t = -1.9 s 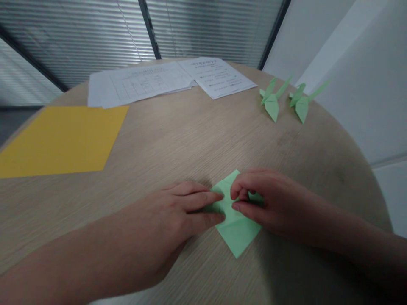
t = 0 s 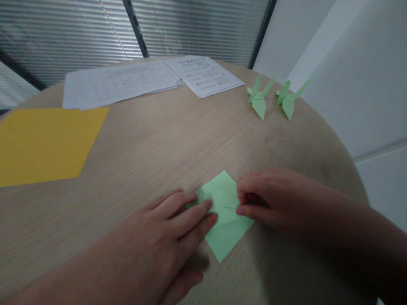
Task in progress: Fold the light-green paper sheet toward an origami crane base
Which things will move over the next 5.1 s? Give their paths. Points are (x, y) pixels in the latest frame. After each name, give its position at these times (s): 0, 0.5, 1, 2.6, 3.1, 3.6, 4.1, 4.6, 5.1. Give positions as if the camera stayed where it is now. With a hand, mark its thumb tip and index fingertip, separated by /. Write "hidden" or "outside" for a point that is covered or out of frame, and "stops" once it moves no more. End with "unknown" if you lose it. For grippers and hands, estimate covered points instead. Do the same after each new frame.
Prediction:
light-green folded paper sheet: (222, 211) (220, 213) (209, 209) (209, 208) (210, 206) (215, 200) (217, 197) stops
left hand: (213, 262)/(225, 225) (213, 246)/(220, 225) (207, 215)/(210, 210) (206, 231)/(222, 219) (216, 268)/(225, 222) (203, 243)/(218, 217) (212, 248)/(220, 215) (215, 250)/(216, 207) (209, 251)/(217, 202)
right hand: (242, 209)/(253, 212) (245, 211)/(238, 227) (241, 216)/(229, 233) unknown

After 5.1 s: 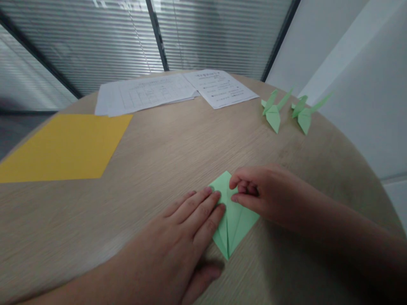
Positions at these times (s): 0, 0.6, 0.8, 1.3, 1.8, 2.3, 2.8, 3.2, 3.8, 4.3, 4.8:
left hand: (218, 265)/(228, 214) (217, 264)/(228, 213) (218, 263)/(227, 212) (218, 263)/(227, 211) (219, 263)/(226, 210) (225, 272)/(227, 239) (220, 269)/(229, 252) (218, 269)/(234, 259) (222, 271)/(229, 261) (219, 274)/(233, 272) (220, 279)/(230, 276)
right hand: (238, 195)/(232, 195) (238, 196)/(237, 198) (236, 195)/(229, 200) (235, 198)/(233, 208) (245, 208)/(229, 212) (238, 211)/(228, 205) (231, 236)/(229, 209) (233, 231)/(227, 207) (232, 227)/(228, 202) stops

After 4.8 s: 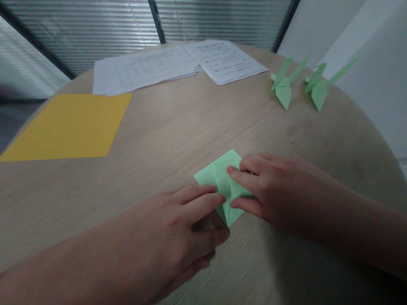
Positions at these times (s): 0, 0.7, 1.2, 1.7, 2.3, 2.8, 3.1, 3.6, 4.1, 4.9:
light-green folded paper sheet: (229, 186) (228, 186) (227, 186) (226, 187) (216, 193) stops
left hand: (223, 242)/(232, 241) (214, 211)/(222, 185) (226, 245)/(221, 225) (223, 260)/(227, 240) (215, 200)/(227, 189) (211, 202)/(224, 198) (211, 201)/(226, 196) (211, 197)/(230, 185) (213, 201)/(234, 194) (217, 203)/(232, 197)
right hand: (234, 201)/(232, 178) (232, 201)/(230, 181) (232, 202)/(233, 183) (234, 200)/(227, 180) (234, 183)/(231, 184) (253, 192)/(261, 209) (258, 204)/(270, 218) (245, 200)/(241, 208) (248, 201)/(242, 211) (251, 203)/(241, 209)

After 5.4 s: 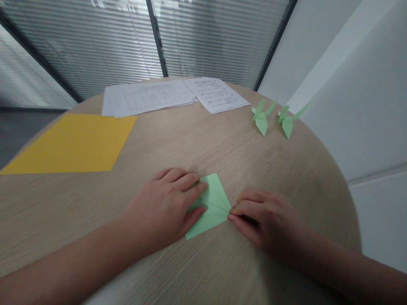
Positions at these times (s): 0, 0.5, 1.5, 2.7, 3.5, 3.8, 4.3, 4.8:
light-green folded paper sheet: (205, 205) (228, 234) (233, 223) (232, 222) (229, 214) (227, 215) (221, 200) (213, 186)
left hand: (203, 206)/(207, 190) (225, 264)/(222, 239) (224, 258)/(228, 228) (223, 269)/(226, 228) (224, 266)/(224, 219) (225, 266)/(218, 247) (212, 205)/(212, 197) (205, 189)/(201, 176)
right hand: (233, 215)/(235, 224) (238, 194)/(236, 198) (249, 220)/(225, 216) (245, 222)/(225, 214) (235, 218)/(229, 211) (240, 198)/(232, 183) (230, 179)/(227, 166) (223, 180)/(219, 169)

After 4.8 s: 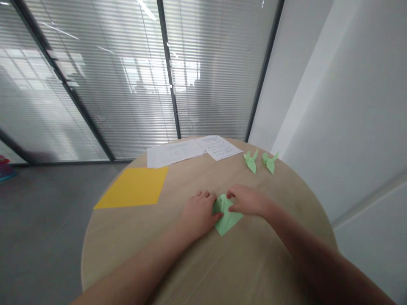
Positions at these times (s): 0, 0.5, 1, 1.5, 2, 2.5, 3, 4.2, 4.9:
light-green folded paper sheet: (225, 213) (223, 209) (220, 203) (221, 204) (225, 202) (223, 204) (223, 203) (219, 202) (221, 214)
left hand: (220, 214)/(216, 205) (214, 203)/(213, 205) (217, 193)/(216, 191) (218, 195)/(217, 192) (219, 196)/(216, 199) (215, 192)/(212, 200) (215, 192)/(214, 201) (213, 195)/(208, 194) (220, 204)/(214, 206)
right hand: (232, 208)/(229, 200) (227, 204)/(223, 194) (222, 195)/(225, 199) (220, 197)/(219, 203) (222, 195)/(221, 199) (221, 196)/(221, 201) (221, 194)/(220, 198) (219, 199)/(218, 200) (220, 200)/(219, 204)

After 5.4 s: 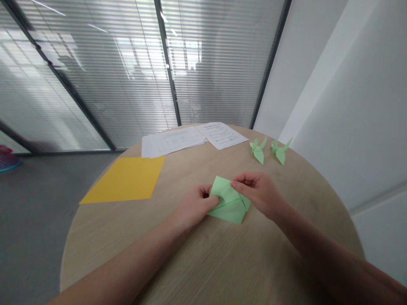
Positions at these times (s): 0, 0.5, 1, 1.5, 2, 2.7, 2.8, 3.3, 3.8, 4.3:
light-green folded paper sheet: (229, 200) (234, 191) (235, 191) (216, 173) (221, 192) (223, 200) (223, 203) (226, 202) (227, 205) (223, 201)
left hand: (219, 202)/(218, 203) (216, 198)/(210, 200) (220, 187)/(220, 189) (214, 179)/(215, 183) (218, 186)/(211, 173) (219, 188)/(216, 197) (220, 189)/(219, 196) (217, 185)/(221, 182) (215, 186)/(220, 184) (222, 186)/(222, 190)
right hand: (229, 186)/(228, 190) (237, 175)/(237, 178) (238, 173)/(239, 178) (243, 162)/(229, 166) (222, 192)/(223, 194) (223, 187)/(220, 190) (222, 190)/(220, 190) (227, 187)/(220, 181) (231, 187)/(223, 184) (233, 189)/(224, 195)

